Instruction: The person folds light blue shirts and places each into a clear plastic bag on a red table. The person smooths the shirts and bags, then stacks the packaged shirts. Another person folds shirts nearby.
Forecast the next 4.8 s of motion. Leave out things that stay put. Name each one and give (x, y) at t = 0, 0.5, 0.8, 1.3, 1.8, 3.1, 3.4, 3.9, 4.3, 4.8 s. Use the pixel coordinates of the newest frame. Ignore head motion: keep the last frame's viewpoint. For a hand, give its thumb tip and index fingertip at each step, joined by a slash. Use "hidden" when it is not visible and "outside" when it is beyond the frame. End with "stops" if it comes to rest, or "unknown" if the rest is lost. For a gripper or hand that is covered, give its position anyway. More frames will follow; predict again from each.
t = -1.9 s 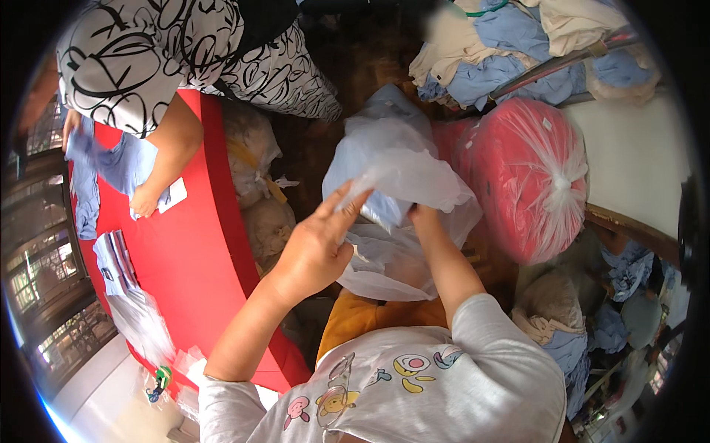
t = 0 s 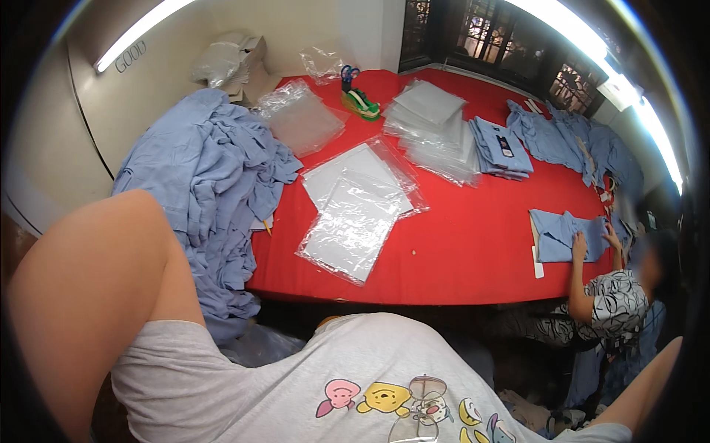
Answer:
clear plastic bag: (302, 116) (302, 116) (302, 116) (302, 116) (300, 121) (478, 249) (488, 252) (477, 276) (498, 306) (506, 338)
folded light blue shirt with tags: (501, 145) (501, 145) (501, 145) (501, 145) (501, 145) (501, 145) (501, 145) (499, 149) (495, 169) (455, 267)
right hand: (408, 193)/(410, 180) (414, 187)/(416, 172) (471, 181)/(471, 159) (560, 119)/(567, 87) (314, 156)/(309, 149) (494, 272)/(495, 265) (509, 272)/(527, 259) (502, 291)/(503, 289) (521, 324)/(522, 322) (522, 342)/(522, 342)

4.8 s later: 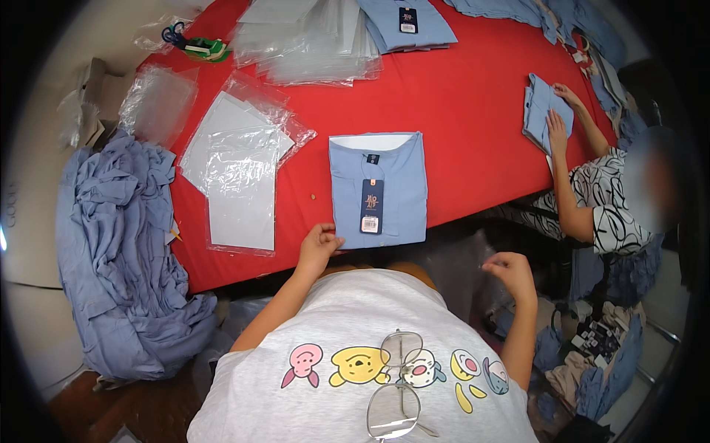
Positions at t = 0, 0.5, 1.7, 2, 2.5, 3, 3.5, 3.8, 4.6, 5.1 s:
clear plastic bag: (460, 271) (420, 276) (454, 267) (456, 274) (447, 301) (411, 293) (389, 297) (382, 276) (415, 284) (398, 265)
left hand: (346, 240)/(336, 226) (390, 259)/(397, 253) (427, 263)/(449, 233) (407, 284)/(423, 254) (431, 276)/(437, 251) (369, 281)/(369, 271) (376, 282)/(374, 281) (343, 229)/(338, 230) (386, 285)/(380, 282) (360, 263)/(357, 261)
right hand: (489, 267)/(489, 264) (461, 236)/(467, 220) (471, 248)/(467, 250) (478, 269)/(472, 270) (481, 319)/(477, 317) (457, 314)/(465, 312) (417, 297)/(419, 296) (411, 287)/(405, 284) (444, 257)/(443, 256) (431, 219)/(430, 217)

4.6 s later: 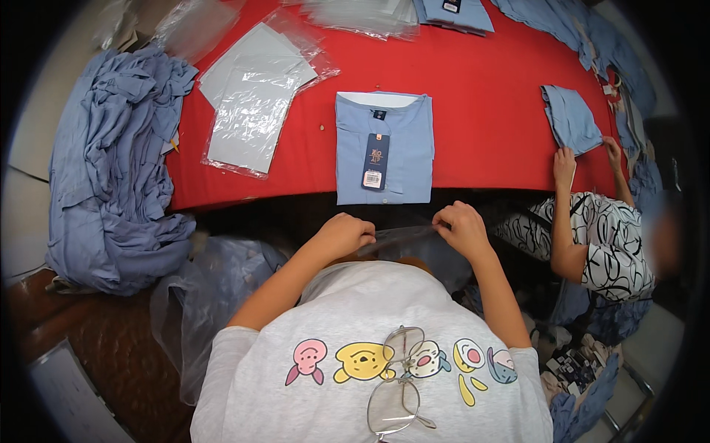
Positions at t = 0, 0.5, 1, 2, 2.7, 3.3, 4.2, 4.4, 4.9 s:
clear plastic bag: (405, 244) (392, 218) (380, 220) (383, 212) (381, 202) (390, 203) (385, 200) (389, 197) (388, 182)
left hand: (373, 241)/(368, 238) (352, 210)/(350, 208) (329, 197)/(330, 195) (348, 168)/(343, 165) (350, 160)/(346, 156) (380, 161)/(377, 135) (357, 183)/(353, 165) (349, 176)/(344, 169) (349, 148)/(344, 141)
right hand: (440, 225)/(440, 223) (436, 183)/(435, 180) (428, 195)/(430, 193) (443, 184)/(446, 184) (441, 177)/(443, 178) (438, 180)/(440, 181) (430, 171)/(434, 169) (434, 165)/(438, 162) (426, 138)/(427, 134)

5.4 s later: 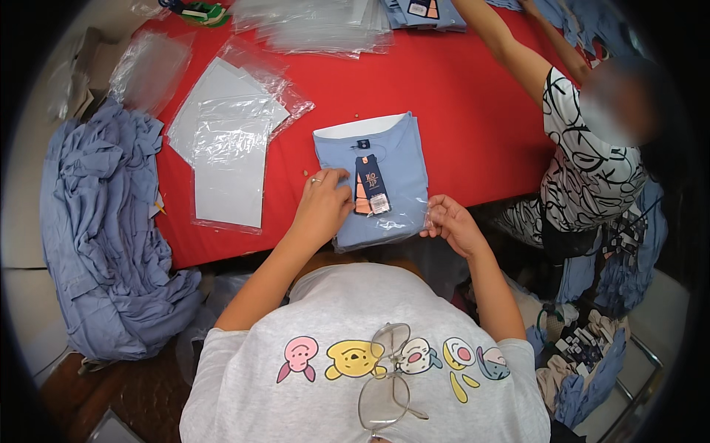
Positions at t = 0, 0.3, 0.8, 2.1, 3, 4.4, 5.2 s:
clear plastic bag: (383, 228) (386, 252) (404, 269) (387, 246) (379, 240) (390, 230) (386, 219)
left hand: (349, 206)/(344, 202) (351, 220)/(348, 215) (366, 289)/(359, 285) (345, 245)/(341, 245) (338, 204)/(334, 202) (372, 188)/(370, 166) (337, 205)/(333, 193)
right hand: (429, 216)/(428, 210) (426, 266)/(430, 259) (435, 266)/(439, 264) (424, 206)/(427, 206) (427, 209)/(428, 208) (435, 202)/(439, 202) (428, 172)/(431, 168)

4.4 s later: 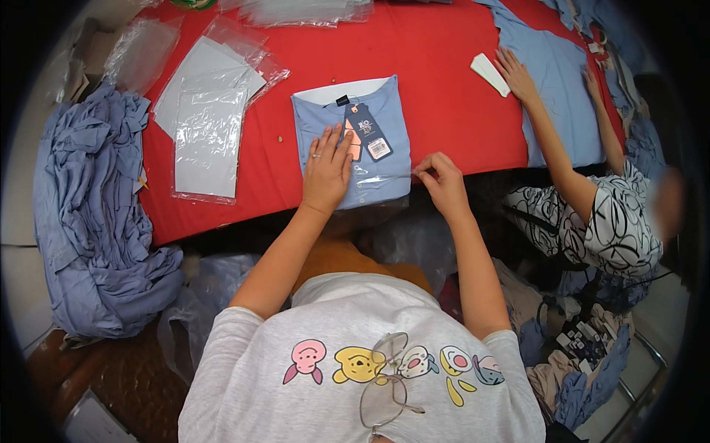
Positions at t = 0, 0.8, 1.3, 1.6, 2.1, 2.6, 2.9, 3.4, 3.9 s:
clear plastic bag: (372, 202) (366, 189) (363, 191) (362, 190) (363, 188) stops
left hand: (351, 156)/(349, 132) (314, 174)/(311, 162) (316, 171)/(313, 161) (315, 165)/(312, 160) (312, 153)/(309, 148) (319, 175)/(312, 168) (318, 158)/(312, 152) (352, 118)/(348, 83) (359, 133)/(361, 97)
right hand: (420, 171)/(424, 171) (411, 139)/(414, 134) (411, 170)/(412, 158) (409, 163)/(410, 153) (410, 152)/(413, 147) (412, 151)/(415, 145) (405, 139)/(405, 133) (407, 145)/(411, 140) (400, 134)/(404, 129)

